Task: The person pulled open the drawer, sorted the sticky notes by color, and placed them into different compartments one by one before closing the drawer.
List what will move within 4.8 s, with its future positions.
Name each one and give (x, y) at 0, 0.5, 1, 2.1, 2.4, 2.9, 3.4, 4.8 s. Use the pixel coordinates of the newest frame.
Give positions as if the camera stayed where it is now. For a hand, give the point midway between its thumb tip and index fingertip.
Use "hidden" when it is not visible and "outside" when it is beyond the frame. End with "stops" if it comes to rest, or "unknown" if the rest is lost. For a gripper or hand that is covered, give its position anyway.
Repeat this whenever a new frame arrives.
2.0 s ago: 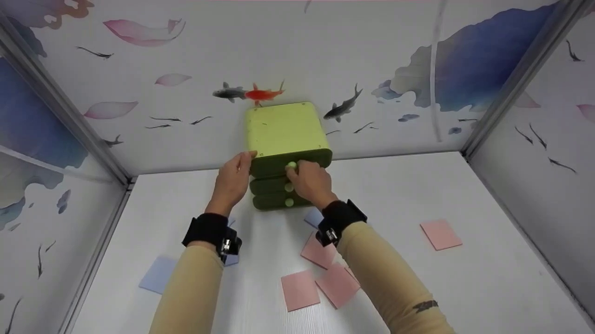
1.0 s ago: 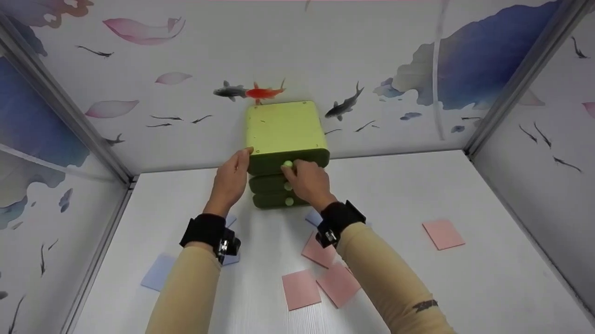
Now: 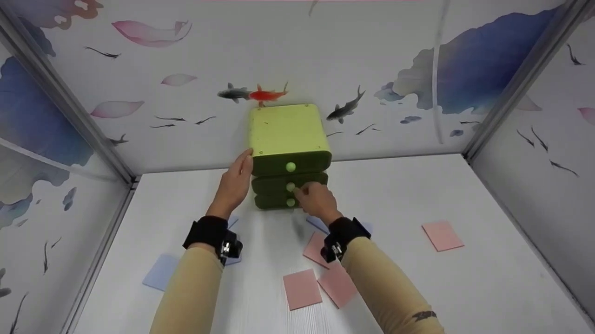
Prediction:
dark green drawer with round knob: (289, 185) (289, 183) (289, 182) (289, 192) (290, 194) (291, 200) (292, 203) (292, 206)
right hand: (300, 196) (294, 193) (293, 194) (297, 212) (298, 217) (298, 225) (299, 232) (299, 239)

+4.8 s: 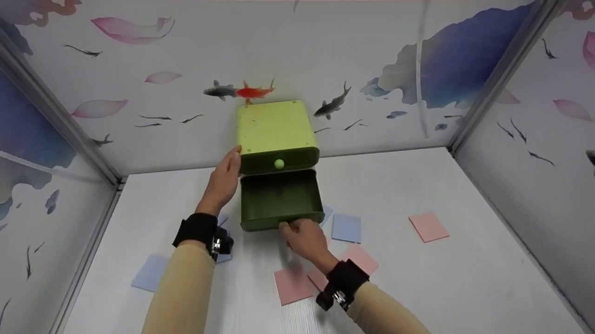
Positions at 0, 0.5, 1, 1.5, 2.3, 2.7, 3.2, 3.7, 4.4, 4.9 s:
blue sticky note pad: (346, 228) (346, 228) (346, 228) (344, 228) (346, 224) (351, 220) (356, 221) (355, 207) (330, 186) (307, 186)
left hand: (245, 151) (245, 151) (245, 151) (244, 154) (241, 161) (241, 162) (241, 162) (236, 170) (231, 194) (236, 219)
right hand: (289, 234) (293, 236) (344, 223) (345, 227) (350, 225) (356, 216) (364, 213) (365, 196) (341, 180) (321, 181)

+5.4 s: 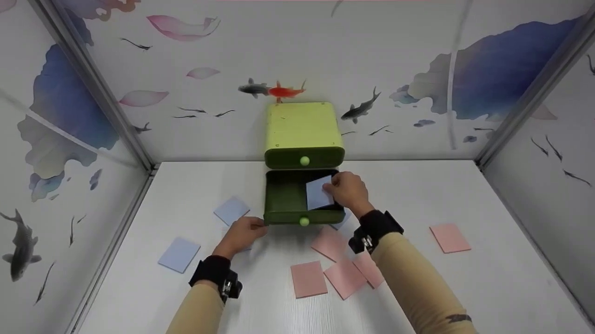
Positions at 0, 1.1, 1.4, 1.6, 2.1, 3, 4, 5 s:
blue sticky note pad: (320, 193) (310, 203) stops
blue sticky note pad: (342, 221) (342, 221) (342, 221) (342, 221) (342, 221) hidden (356, 214) (371, 198)
left hand: (272, 227) (278, 228) (278, 228) (279, 228) (289, 229) (308, 225) stops
right hand: (335, 189) (330, 200) (331, 197) (338, 185) (368, 201) (340, 215) (359, 219) (383, 193)

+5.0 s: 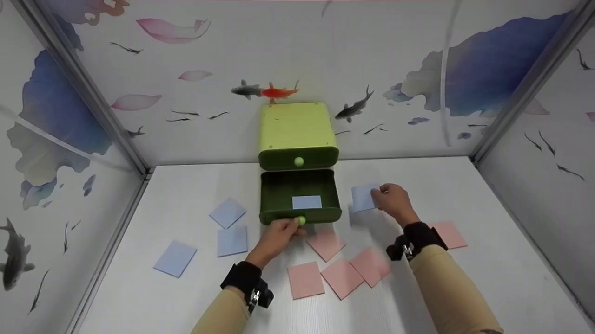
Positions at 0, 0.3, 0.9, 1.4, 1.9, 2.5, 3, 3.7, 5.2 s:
blue sticky note pad: (365, 198) (361, 185) (342, 180) (313, 186) (309, 195) (309, 200) stops
left hand: (305, 223) (306, 222) (306, 222) (306, 223) (305, 224) (306, 225) (306, 227) (306, 226) (286, 237)
right hand: (379, 192) (374, 180) (355, 172) (330, 184) (327, 194) (328, 201) (330, 201) (334, 195) (315, 233)

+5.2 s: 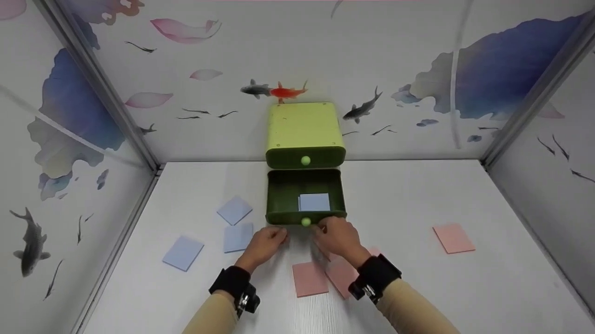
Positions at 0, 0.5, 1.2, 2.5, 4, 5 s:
blue sticky note pad: (238, 238) (238, 238) (239, 237) (243, 238) (237, 206) (282, 192)
left hand: (291, 235) (250, 231) (239, 236) (243, 240) (234, 200) (277, 186)

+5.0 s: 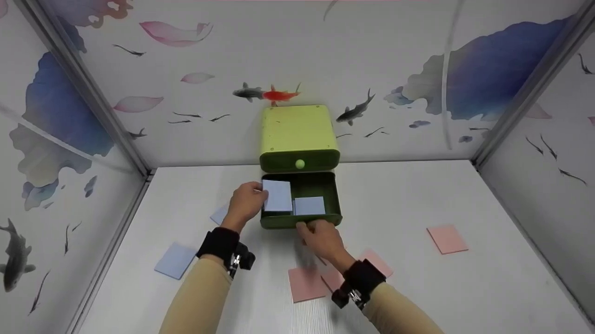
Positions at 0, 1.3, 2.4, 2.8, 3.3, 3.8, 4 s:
blue sticky note pad: (277, 196) (308, 206) stops
blue sticky note pad: (220, 215) (220, 215) (220, 215) (220, 215) (220, 215) (234, 207) (233, 207)
left hand: (272, 190) (294, 208) (270, 192) (241, 199) (231, 210) (232, 216) (232, 218)

